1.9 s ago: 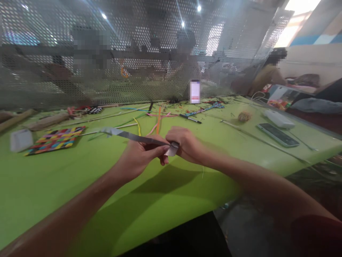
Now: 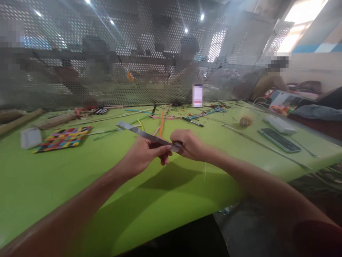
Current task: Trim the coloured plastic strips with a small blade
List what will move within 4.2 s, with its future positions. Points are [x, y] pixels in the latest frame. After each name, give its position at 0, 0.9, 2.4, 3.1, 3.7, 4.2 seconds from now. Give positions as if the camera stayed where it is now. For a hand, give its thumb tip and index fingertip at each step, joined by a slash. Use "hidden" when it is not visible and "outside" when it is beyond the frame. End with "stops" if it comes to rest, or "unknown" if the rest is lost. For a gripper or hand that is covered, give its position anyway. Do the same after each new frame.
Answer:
grey plastic strip: [146, 136] [146, 138] [146, 136] [145, 138] [144, 139] [141, 142]
right hand: [171, 144]/[179, 149] [169, 146]/[176, 154] [171, 146]/[177, 153] [168, 146]/[173, 154] stops

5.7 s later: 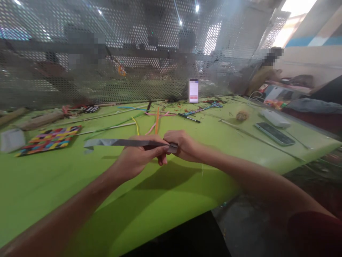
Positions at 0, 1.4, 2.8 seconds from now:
grey plastic strip: [130, 143] [129, 143] [145, 134]
left hand: [171, 147]/[171, 152] [170, 149]/[170, 154] [170, 151]/[163, 156]
right hand: [163, 146]/[166, 156] [165, 148]/[164, 158] [166, 147]/[171, 146]

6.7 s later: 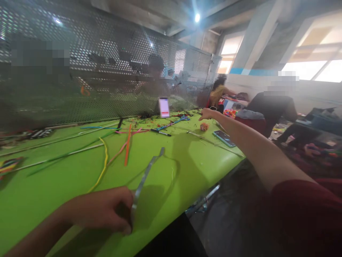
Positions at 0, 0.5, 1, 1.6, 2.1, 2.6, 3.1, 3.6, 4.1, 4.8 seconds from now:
grey plastic strip: [144, 178] [127, 150] [138, 173] [145, 135] [131, 134] [135, 151] [138, 141] [138, 147] [138, 146] [114, 143]
small cutter with red-orange handle: hidden [152, 125] [148, 134] [155, 119] [149, 138] [146, 144] [149, 140] [151, 137] [151, 137] [142, 147]
left hand: [126, 236]/[130, 232] [139, 168]/[135, 177] [128, 243]/[118, 242] [110, 148]/[106, 148] [125, 162]/[130, 172] [128, 172]/[127, 177] [129, 166]/[139, 169] [144, 172]/[140, 177] [143, 170]/[138, 168] [126, 151]/[121, 151]
right hand: [194, 109]/[196, 108] [141, 134]/[154, 138] [131, 130]/[135, 138] [141, 122]/[140, 129] [135, 139]/[120, 137] [132, 144]/[121, 141] [144, 134]/[126, 123] [150, 132]/[126, 127] [150, 132]/[131, 130] [128, 148]/[135, 151]

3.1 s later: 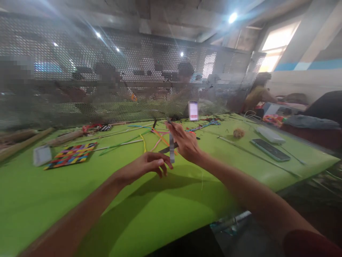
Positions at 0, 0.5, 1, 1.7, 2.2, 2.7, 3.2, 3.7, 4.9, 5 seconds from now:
grey plastic strip: [172, 141] [171, 146] [171, 146] [155, 140] [159, 145] [159, 148] [159, 149] [157, 148] [153, 149] [154, 148]
small cutter with red-orange handle: [181, 141] [182, 139] [182, 139] [175, 147] [174, 155] [173, 157] [172, 158] [172, 157] [170, 155] [170, 154]
left hand: [166, 162]/[172, 166] [176, 170]/[173, 174] [175, 168]/[171, 166] [164, 147]/[159, 147] [167, 154]/[163, 154] [168, 156]/[165, 153] [169, 157]/[166, 154] stops
right hand: [177, 135]/[163, 124] [181, 134]/[162, 127] [181, 134]/[165, 131] [164, 146]/[168, 150] [165, 150]/[172, 156] [165, 151]/[170, 158] [164, 153]/[170, 159] [162, 153]/[167, 160] stops

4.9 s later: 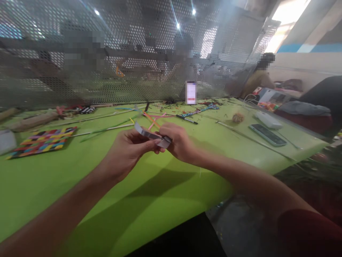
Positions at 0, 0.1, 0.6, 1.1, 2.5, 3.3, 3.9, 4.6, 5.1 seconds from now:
grey plastic strip: [145, 133] [146, 133] [146, 133] [145, 133] [147, 137] [149, 137] [149, 130] [169, 135] [172, 148]
small cutter with red-orange handle: [167, 140] [166, 140] [166, 140] [166, 140] [164, 144] [166, 139] [167, 135] [188, 93] [236, 88]
left hand: [166, 142]/[161, 142] [165, 141]/[160, 142] [165, 142]/[160, 144] [165, 143]/[160, 144] [168, 151]/[161, 150] [167, 148]/[160, 146] [163, 145]/[159, 145] [171, 179]/[167, 178] [170, 181]/[167, 180]

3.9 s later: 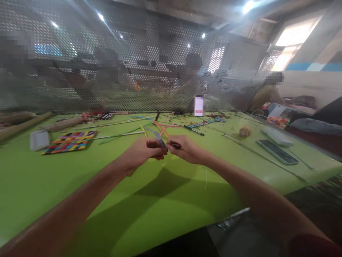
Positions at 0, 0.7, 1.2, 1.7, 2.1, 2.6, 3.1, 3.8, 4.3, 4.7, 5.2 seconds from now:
grey plastic strip: [160, 139] [177, 146] [179, 158] [180, 156] [179, 157] [179, 153] [165, 141] [166, 144] stops
small cutter with red-orange handle: [175, 145] [196, 108] [242, 105] [254, 121] [255, 114] [257, 104] [180, 149] [179, 157] stops
left hand: [171, 154]/[167, 153] [177, 188]/[174, 187] [176, 190]/[173, 189] [175, 190]/[169, 190] [175, 192]/[169, 191] [177, 184]/[173, 185] [176, 152]/[172, 155] [178, 154]/[176, 158] stops
right hand: [166, 148]/[172, 152] [186, 109]/[188, 107] [241, 110]/[249, 116] [254, 131]/[260, 133] [246, 128]/[259, 131] [252, 102]/[262, 112] [177, 152]/[180, 156] [174, 151]/[178, 160] [173, 151]/[179, 160] [173, 151]/[178, 160] [173, 151]/[176, 160]

